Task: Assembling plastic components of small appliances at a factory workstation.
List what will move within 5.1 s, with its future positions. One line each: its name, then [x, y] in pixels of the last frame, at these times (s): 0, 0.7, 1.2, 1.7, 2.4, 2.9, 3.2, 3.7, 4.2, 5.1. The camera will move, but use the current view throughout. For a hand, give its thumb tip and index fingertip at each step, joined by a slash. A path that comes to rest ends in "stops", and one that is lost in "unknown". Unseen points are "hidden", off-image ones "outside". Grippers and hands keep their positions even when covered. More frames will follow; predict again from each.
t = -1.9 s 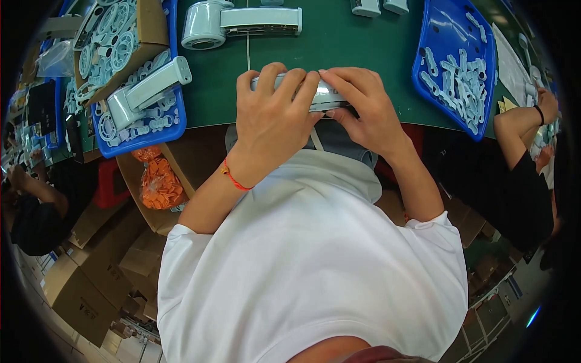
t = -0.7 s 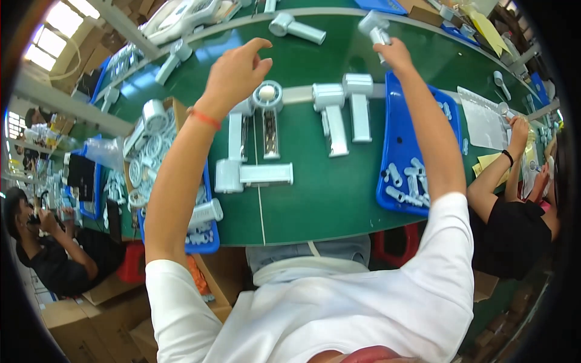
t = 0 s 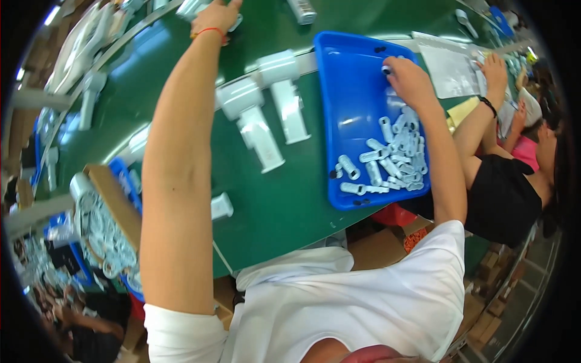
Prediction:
pale blue handheld fan: [209, 13] [219, 241] [246, 224] [253, 215] [251, 212] [249, 216] [246, 220] [260, 230] [318, 230] [253, 229]
small pale blue button cover: [388, 71] [282, 234] [268, 230] [274, 221] [269, 222] [264, 222] [257, 227] hidden hidden hidden
left hand: outside/[216, 7] [252, 259]/[217, 220] [276, 244]/[237, 204] [285, 233]/[239, 200] [275, 229]/[239, 200] [271, 232]/[243, 204] [264, 236]/[249, 206] [282, 242]/[238, 209] [269, 247]/[269, 241] [272, 229]/[260, 217]
right hand: [390, 73]/[384, 61] [284, 239]/[268, 211] [269, 235]/[265, 213] [274, 223]/[274, 206] [267, 224]/[269, 207] [262, 225]/[268, 215] [253, 230]/[251, 207] [251, 245]/[245, 204] [270, 225]/[271, 217] [283, 221]/[274, 205]

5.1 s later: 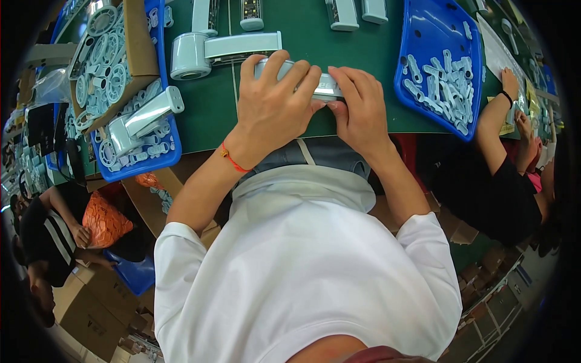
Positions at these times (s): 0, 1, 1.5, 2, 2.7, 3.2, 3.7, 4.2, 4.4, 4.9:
pale blue handheld fan: [301, 82] [300, 81] [305, 23] outside hidden hidden hidden hidden hidden hidden
pale blue handheld fan: hidden hidden hidden outside outside [308, 56] [314, 62] [317, 68] [318, 68] [370, 78]
small pale blue button cover: hidden hidden hidden hidden [382, 44] [331, 75] [329, 82] [324, 89] [324, 88] hidden
left hand: [316, 101]/[315, 72] [306, 95]/[315, 67] [350, 45]/outside outside unknown
right hand: [332, 98]/[333, 69] [329, 100]/[332, 68] [330, 82]/[351, 24] [438, 70]/[436, 55] [380, 56]/[374, 33] [335, 81]/[334, 60] [331, 87]/[335, 71] [325, 87]/[332, 77] [319, 89]/[321, 67] [327, 80]/[341, 63]

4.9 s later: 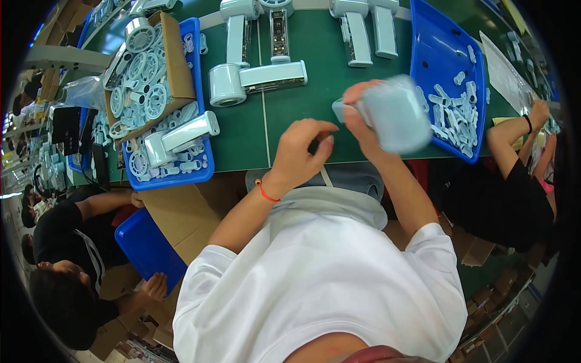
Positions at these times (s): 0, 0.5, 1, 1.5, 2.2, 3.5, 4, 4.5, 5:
pale blue handheld fan: [383, 113] [326, 131] [329, 131] [335, 91] outside stops
pale blue handheld fan: outside outside outside outside outside [315, 101] [325, 103] [330, 103] [331, 104]
left hand: [324, 139]/[330, 130] [337, 149]/[335, 115] [335, 146]/[334, 119] [356, 119]/[328, 75] outside [330, 136]/[306, 93] [342, 143]/[310, 95] stops
right hand: [346, 116]/[359, 102] [349, 142]/[338, 101] [352, 142]/[346, 111] [341, 146]/[352, 89] [448, 89]/[449, 78] [339, 128]/[337, 110] [339, 126]/[343, 115] [336, 122]/[343, 120] [337, 124]/[346, 121]

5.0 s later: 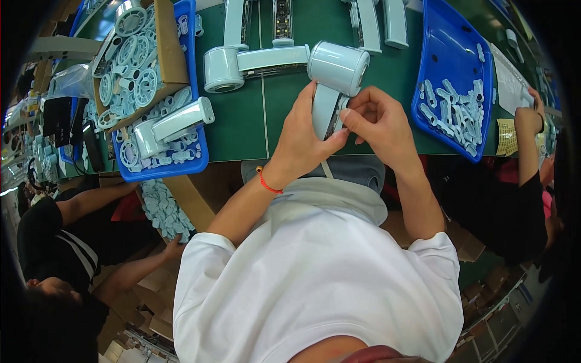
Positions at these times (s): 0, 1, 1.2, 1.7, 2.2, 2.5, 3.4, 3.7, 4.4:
pale blue handheld fan: [332, 91] [339, 90] [337, 90] [343, 95] [340, 95] [343, 93] [311, 97] [314, 91] [301, 86]
pale blue handheld fan: outside outside outside outside outside outside outside outside [354, 6]
small pale blue button cover: [340, 114] [345, 113] [343, 114] [348, 119] [347, 119] [348, 116] [315, 121] [321, 112] [312, 103]
left hand: [345, 134]/[317, 80] [349, 135]/[325, 80] [348, 134]/[324, 84] [353, 145]/[326, 84] [349, 135]/[325, 85] [349, 130]/[328, 88] [321, 133]/[312, 100] [326, 125]/[309, 88] [322, 121]/[300, 82]
right hand: [342, 112]/[350, 110] [343, 113]/[351, 109] [344, 115]/[351, 110] [350, 113]/[352, 108] [350, 109]/[351, 116] [350, 104]/[352, 121] outside outside [337, 39]/[350, 14]

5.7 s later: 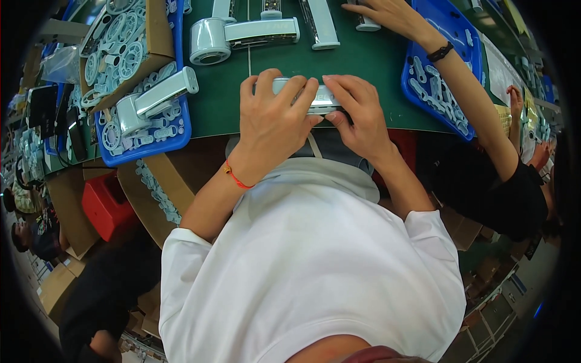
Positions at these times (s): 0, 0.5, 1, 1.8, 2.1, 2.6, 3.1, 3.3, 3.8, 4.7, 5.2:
pale blue handheld fan: [301, 96] [301, 93] [293, 95] [298, 90] [299, 95] [298, 100] [261, 118] [338, 98] [406, 142] [306, 88] [309, 85]
left hand: [310, 113]/[314, 85] [311, 114]/[312, 84] [314, 111]/[316, 80] [304, 109]/[314, 84] [303, 99]/[308, 85] [310, 109]/[319, 78] [263, 125]/[251, 102] [283, 95]/[280, 90] [298, 90]/[298, 85] [312, 95]/[320, 72] [310, 90]/[318, 70]
right hand: [330, 112]/[327, 82] [329, 112]/[328, 82] [325, 111]/[329, 83] [332, 113]/[328, 84] [330, 110]/[326, 81] [329, 107]/[326, 78] [308, 123]/[306, 59] [359, 114]/[345, 45] [340, 99]/[346, 87] [330, 105]/[333, 74] [333, 101]/[335, 70]

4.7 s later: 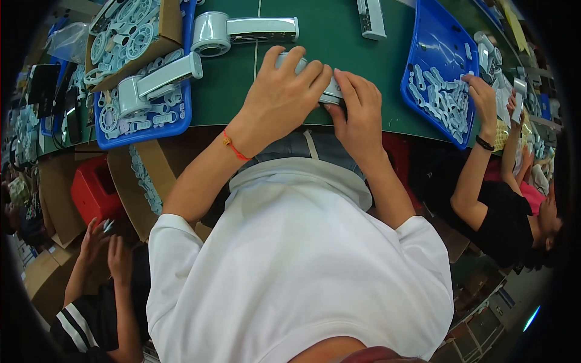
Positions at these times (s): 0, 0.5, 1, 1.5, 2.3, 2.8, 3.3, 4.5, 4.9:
pale blue handheld fan: [310, 79] [313, 77] [348, 10] outside outside outside outside hidden hidden
pale blue handheld fan: [370, 15] [370, 15] [370, 15] [370, 15] [345, 50] [428, 106] [361, 91] [298, 83] [293, 83]
left hand: [312, 93]/[322, 70] [311, 88]/[320, 68] [262, 83]/[263, 80] [284, 97]/[284, 95] [283, 93]/[282, 93] [283, 93]/[283, 93] [282, 99]/[284, 96] [306, 102]/[308, 74] [306, 100]/[310, 74]
right hand: [329, 105]/[334, 74] [332, 101]/[337, 70] [357, 54]/[328, 48] outside [370, 71]/[329, 45] [373, 79]/[385, 73] [324, 106]/[330, 81] [319, 101]/[330, 74] [329, 105]/[324, 75]

